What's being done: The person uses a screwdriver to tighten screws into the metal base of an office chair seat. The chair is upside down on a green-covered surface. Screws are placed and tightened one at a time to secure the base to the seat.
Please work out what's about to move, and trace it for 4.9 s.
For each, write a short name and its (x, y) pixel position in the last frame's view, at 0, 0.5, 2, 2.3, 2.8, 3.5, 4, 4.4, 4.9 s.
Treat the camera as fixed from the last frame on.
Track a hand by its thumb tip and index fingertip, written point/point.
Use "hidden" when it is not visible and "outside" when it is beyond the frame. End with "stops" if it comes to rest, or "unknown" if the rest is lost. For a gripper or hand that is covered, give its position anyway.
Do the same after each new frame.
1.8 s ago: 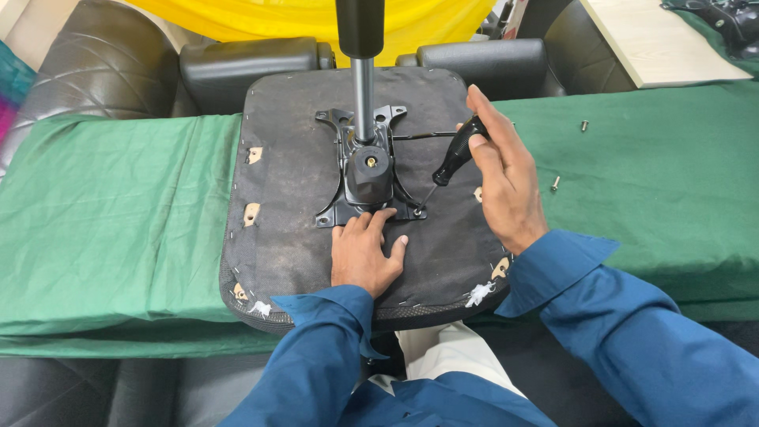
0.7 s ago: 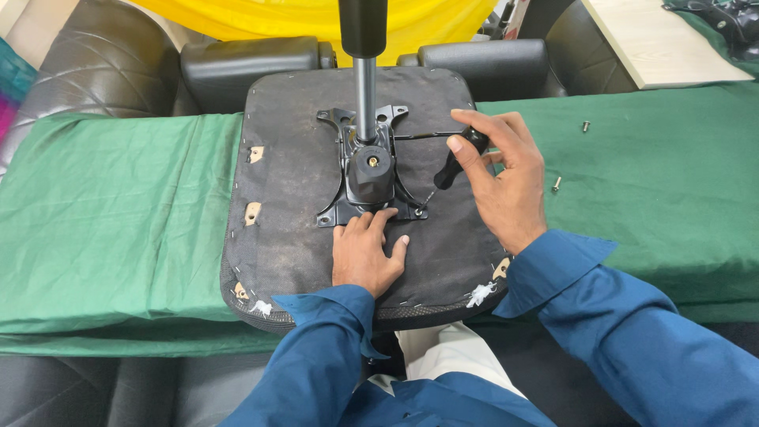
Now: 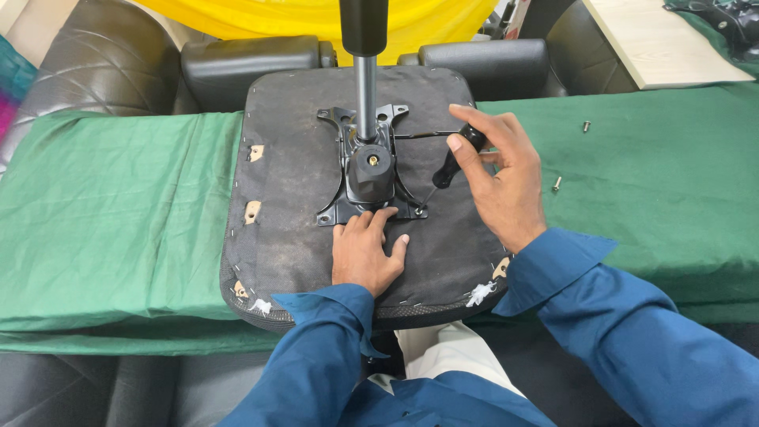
right hand: (451, 142)/(453, 109) (470, 141)/(474, 93) (457, 138)/(456, 103) (473, 136)/(465, 97) (460, 138)/(464, 104) (459, 137)/(461, 101) (464, 138)/(464, 96) (449, 142)/(457, 109) (450, 141)/(455, 98)

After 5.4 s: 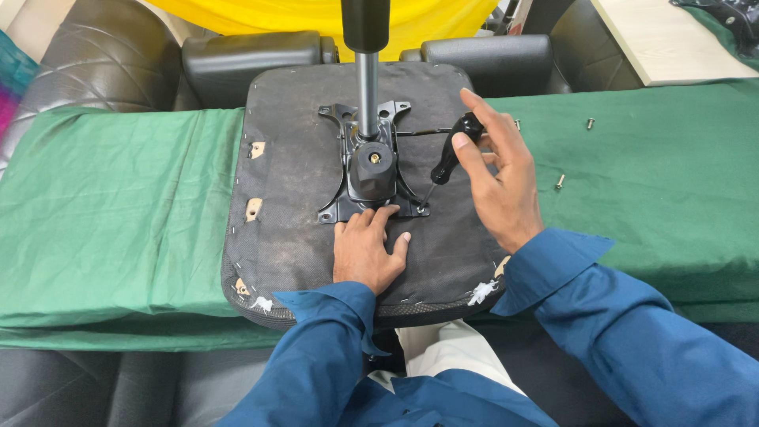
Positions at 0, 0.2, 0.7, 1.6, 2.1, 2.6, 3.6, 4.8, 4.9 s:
black-handled screwdriver: (448, 159) (450, 157) (435, 164) (446, 160) (448, 163) (451, 161) (445, 156) (567, 201) (569, 203)
left hand: (406, 238)/(396, 209) (407, 239)/(404, 210) (408, 246)/(421, 221) (410, 244)/(419, 212) (408, 242)/(418, 212) (408, 241)/(416, 210) (408, 240)/(414, 210) (412, 236)/(399, 211) (412, 236)/(400, 211)
right hand: (458, 142)/(463, 94) (461, 143)/(470, 89) (430, 149)/(437, 105) (458, 135)/(456, 99) (448, 135)/(452, 104) (455, 136)/(458, 93) (439, 130)/(439, 97) (567, 223)/(559, 230) (578, 226)/(567, 224)

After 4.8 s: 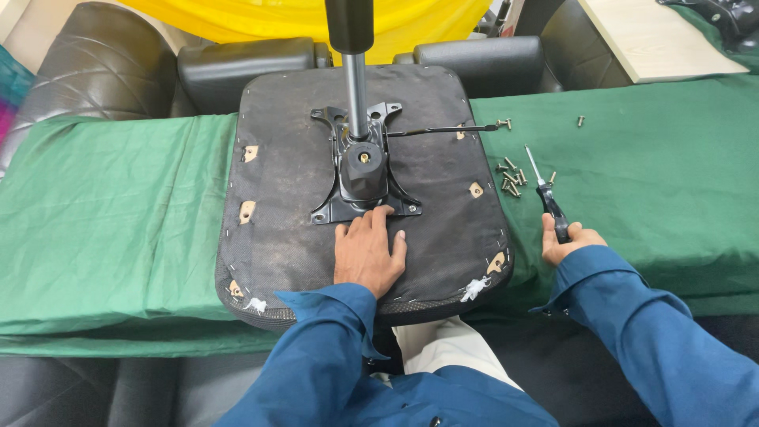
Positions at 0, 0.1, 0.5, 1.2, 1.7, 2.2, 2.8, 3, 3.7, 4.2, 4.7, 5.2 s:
small silver screw: hidden hidden hidden hidden hidden (523, 192) (463, 204) (432, 226) (316, 206) stops
left hand: (401, 235)/(388, 210) (401, 235)/(389, 210) (402, 234)/(390, 210) (403, 234)/(391, 210) (405, 233)/(393, 209) (404, 232)/(394, 209) (408, 236)/(402, 211) (423, 252)/(421, 217) (326, 211)/(320, 204) (307, 210)/(304, 206) (318, 216)/(313, 208) (322, 215)/(317, 207)
right hand: (559, 221)/(551, 228) (570, 223)/(559, 222) (573, 226)/(548, 230) (543, 199)/(551, 196) (522, 192)/(528, 188) (521, 197)/(527, 194) (475, 215)/(472, 213) (445, 229)/(444, 230) (423, 224)/(426, 218) (432, 233)/(436, 230) stops

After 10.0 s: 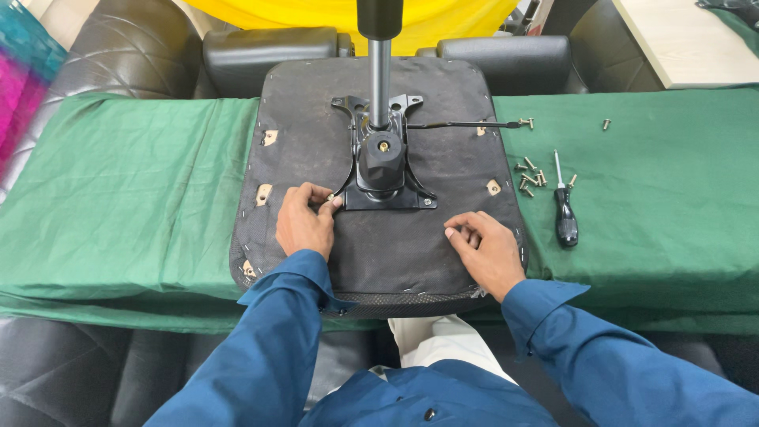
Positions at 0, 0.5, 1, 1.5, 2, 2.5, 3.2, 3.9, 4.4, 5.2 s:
black-handled screwdriver: (562, 199) (560, 198) (563, 196) (474, 138) (370, 152) (354, 147) (338, 148) (325, 151) stops
right hand: (450, 231)/(451, 224) (539, 219)/(574, 207) (562, 216)/(569, 224) (534, 141)/(510, 148) (387, 121)/(392, 91) (358, 126)/(363, 92) (333, 135)/(328, 81) (314, 142)/(299, 97) (319, 143)/(297, 92) (318, 135)/(303, 101)

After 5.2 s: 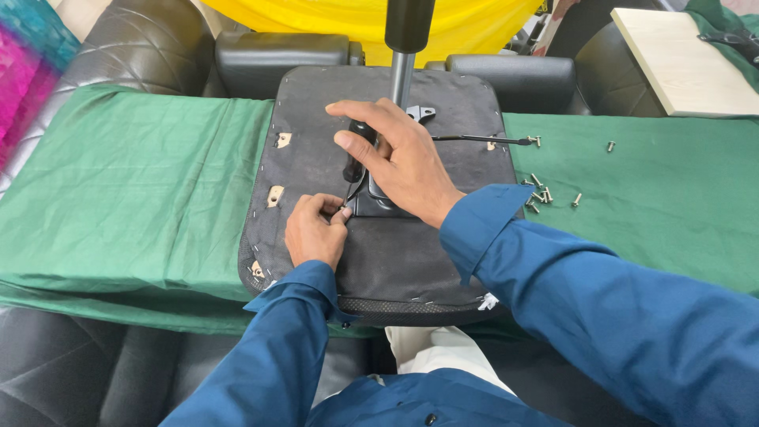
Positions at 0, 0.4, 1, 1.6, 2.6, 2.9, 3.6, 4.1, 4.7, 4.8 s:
right hand: (342, 141)/(330, 107) (344, 145)/(329, 105) (349, 143)/(336, 110) (336, 150)/(323, 109) (344, 147)/(328, 105) (342, 143)/(323, 101) (353, 139)/(335, 98) (354, 143)/(331, 100) stops

